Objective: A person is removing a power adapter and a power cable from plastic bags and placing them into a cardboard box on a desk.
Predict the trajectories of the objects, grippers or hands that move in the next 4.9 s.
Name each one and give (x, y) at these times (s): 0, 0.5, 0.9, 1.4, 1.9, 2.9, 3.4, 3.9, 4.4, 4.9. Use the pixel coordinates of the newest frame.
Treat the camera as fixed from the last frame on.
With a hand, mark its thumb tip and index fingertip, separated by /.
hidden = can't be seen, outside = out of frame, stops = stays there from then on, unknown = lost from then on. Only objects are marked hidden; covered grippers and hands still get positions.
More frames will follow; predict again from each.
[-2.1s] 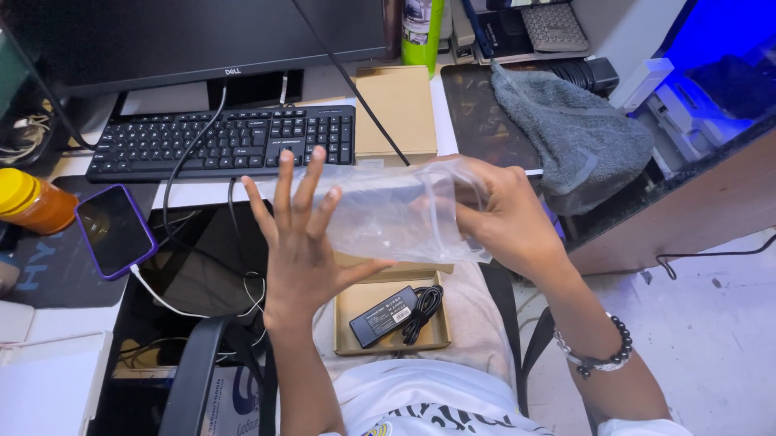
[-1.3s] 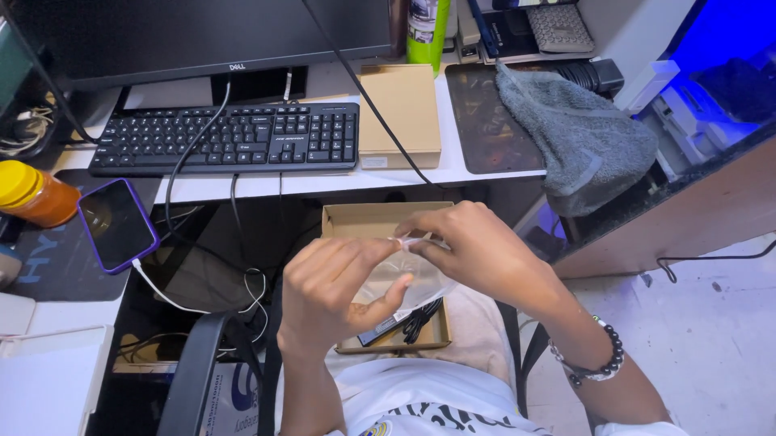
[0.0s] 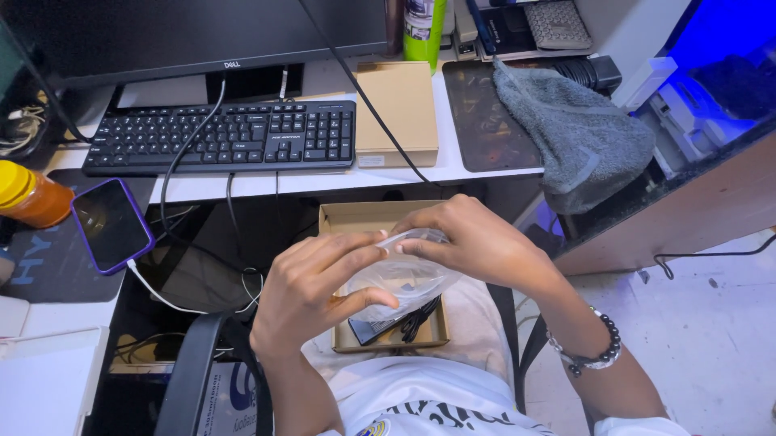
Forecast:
clear plastic zip bag: (398, 281) (399, 274) (399, 278) (399, 279) (399, 283) (400, 288) (360, 302) (337, 275) (341, 254) (291, 224)
black power adapter with coiled cable: (393, 321) (393, 321) (393, 321) (393, 321) (393, 321) (393, 321) (393, 321) (382, 315) (388, 315) (391, 262)
left hand: (397, 301)/(388, 256) (399, 304)/(382, 265) (396, 299)/(371, 273) (398, 298)/(371, 270) (395, 296)/(362, 274) (405, 300)/(378, 286) (372, 305)/(351, 289) (340, 287)/(318, 274) (326, 260)/(309, 246) (251, 270)/(241, 247)
right hand: (389, 245)/(392, 236) (392, 247)/(394, 236) (392, 247)/(394, 238) (392, 252)/(395, 239) (394, 246)/(392, 241) (394, 247)/(393, 238) (400, 214)/(391, 226) (400, 332)/(385, 291) (418, 349)/(391, 299) (399, 293)/(383, 254)

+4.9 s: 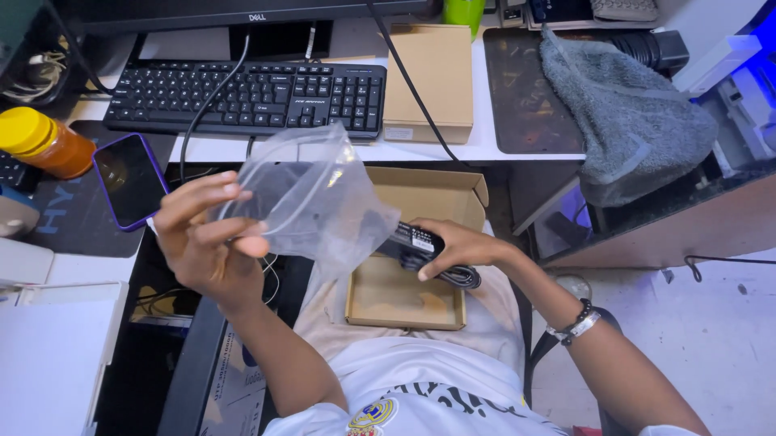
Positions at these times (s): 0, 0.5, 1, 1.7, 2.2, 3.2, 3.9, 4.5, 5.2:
clear plastic zip bag: (315, 200) (341, 271) (372, 282) (355, 246) (348, 245) (364, 99) (408, 90) (431, 81) (428, 74)
black power adapter with coiled cable: (420, 249) (457, 190) (434, 194) (421, 208) (417, 211) (446, 180) (459, 175) (474, 166) (464, 149)
left hand: (271, 246)/(261, 220) (289, 234)/(297, 245) (387, 228)/(388, 234) (368, 206)/(358, 204) (375, 209)/(366, 207) (451, 187)/(451, 176) (460, 156)/(395, 118) (442, 159)/(423, 133) (455, 172)/(425, 133)
right hand: (419, 277)/(404, 234) (489, 212)/(429, 187) (418, 244)/(439, 165) (417, 250)/(421, 181) (419, 247)/(415, 189) (423, 230)/(450, 182) (420, 222)/(457, 161) (442, 198)/(481, 160) (427, 215)/(468, 149)

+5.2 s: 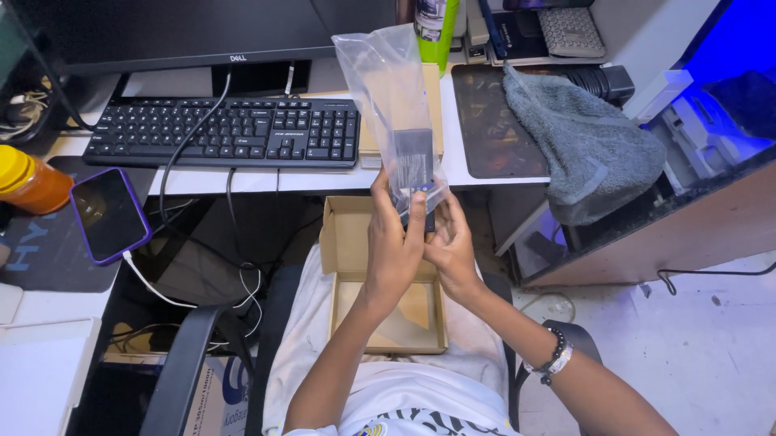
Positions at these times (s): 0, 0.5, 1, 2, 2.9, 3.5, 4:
clear plastic zip bag: (392, 111) (370, 103) (366, 96) (409, 103) (395, 115) (407, 127) (347, 153)
black power adapter with coiled cable: (415, 179) (408, 187) (405, 183) (428, 162) (418, 163) (430, 159) (377, 186)
left hand: (420, 199)/(392, 164) (388, 192)/(354, 164) (383, 188)/(361, 156) (398, 209)/(397, 168) (414, 210)/(429, 206) (424, 243)/(401, 226) (384, 195)/(350, 157)
right hand: (399, 239)/(436, 176) (399, 266)/(417, 188) (408, 268)/(414, 206) (423, 228)/(431, 185) (442, 221)/(427, 194) (440, 229)/(437, 199) (389, 264)/(409, 203)

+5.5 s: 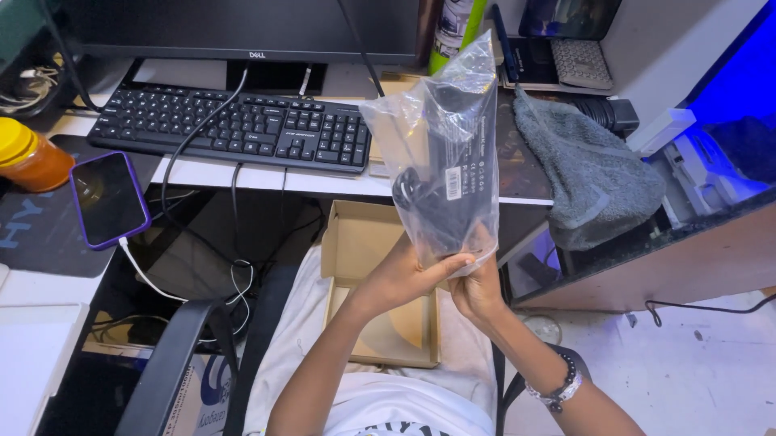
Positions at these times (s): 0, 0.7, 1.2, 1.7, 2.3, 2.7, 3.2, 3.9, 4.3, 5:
clear plastic zip bag: (440, 157) (382, 193) (411, 180) (449, 173) (388, 184) (398, 181) (382, 202) (384, 321) (388, 301) (394, 293)
black power adapter with coiled cable: (452, 167) (391, 193) (420, 174) (458, 173) (394, 185) (403, 175) (381, 190) (392, 325) (388, 305) (395, 300)
left hand: (471, 263)/(464, 221) (387, 215)/(351, 173) (446, 219)/(417, 173) (464, 253)/(455, 211) (393, 213)/(362, 168) (422, 198)/(401, 166) (383, 198)/(372, 179) (323, 283)/(340, 292) (355, 310)/(364, 284) (377, 304)/(371, 268)
right hand: (444, 243)/(456, 214) (410, 261)/(423, 234) (438, 242)/(439, 220) (460, 239)/(455, 220) (431, 244)/(437, 218) (438, 247)/(452, 212) (427, 257)/(478, 219) (403, 306)/(413, 308) (400, 286)/(420, 293) (408, 278)/(408, 269)

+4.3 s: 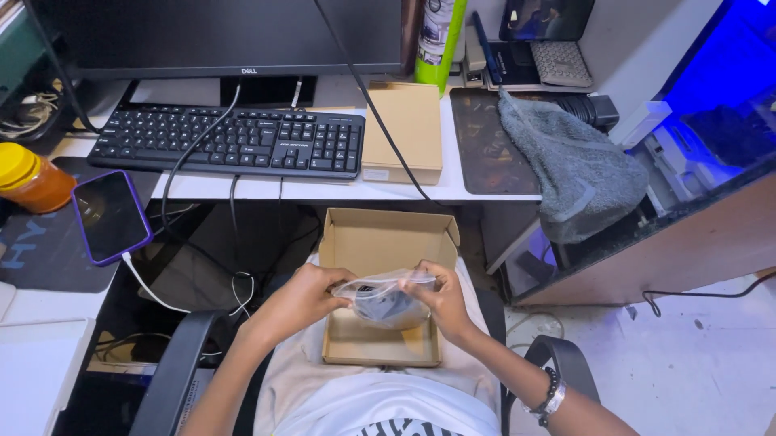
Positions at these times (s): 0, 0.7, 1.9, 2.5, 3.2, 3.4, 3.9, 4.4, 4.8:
clear plastic zip bag: (386, 298) (392, 292) (392, 299) (390, 298) (395, 302) (389, 300) (396, 307) stops
black power adapter with coiled cable: (386, 302) (393, 298) (392, 301) (395, 300) (400, 307) (393, 305) (399, 311) stops
left hand: (354, 308)/(361, 283) (376, 303)/(369, 269) (380, 284)/(381, 277) (381, 277)/(384, 278) (370, 294)/(375, 294) (367, 294)/(374, 295) (375, 299)/(375, 299) (355, 280)/(360, 307) (390, 291)/(395, 285)
right hand: (396, 284)/(416, 289) (404, 275)/(403, 267) (399, 288)/(414, 266) (395, 293)/(406, 281) (395, 298)/(410, 288) (386, 305)/(407, 288) (395, 296)/(415, 289) (397, 298)/(416, 294) (397, 294)/(409, 287)

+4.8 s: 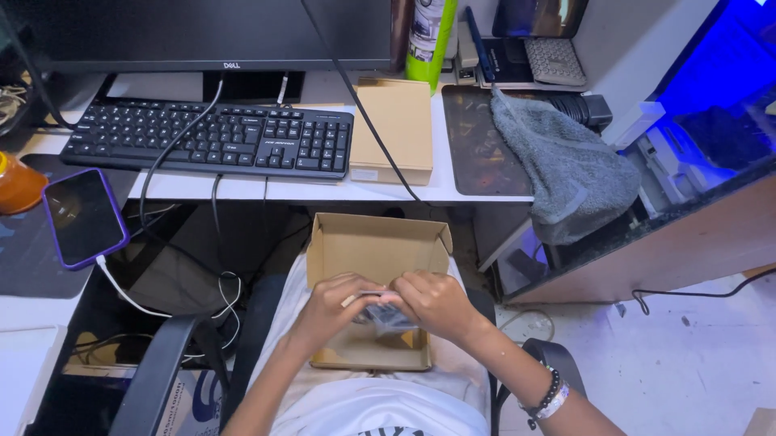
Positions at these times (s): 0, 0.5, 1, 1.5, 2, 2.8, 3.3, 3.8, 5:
clear plastic zip bag: (384, 314) (373, 301) (373, 297) (370, 294) (369, 302) stops
black power adapter with coiled cable: (387, 316) (378, 298) (378, 296) (374, 293) (374, 303) (377, 306) (376, 303) (379, 302) (372, 307)
left hand: (377, 295)/(382, 289) (367, 266)/(369, 261) (349, 270)/(347, 262) (347, 263)/(346, 258) (363, 280)/(361, 282) (369, 298)/(364, 286) (366, 309)/(364, 288) (347, 308)/(346, 313) (366, 292)/(370, 289)
right hand: (383, 298)/(397, 291) (390, 279)/(404, 269) (388, 282)/(404, 280) (385, 279)/(404, 280) (376, 291)/(384, 283) (385, 286)/(389, 290) (388, 285)/(390, 289) (394, 283)/(396, 285) (384, 288)/(388, 292)

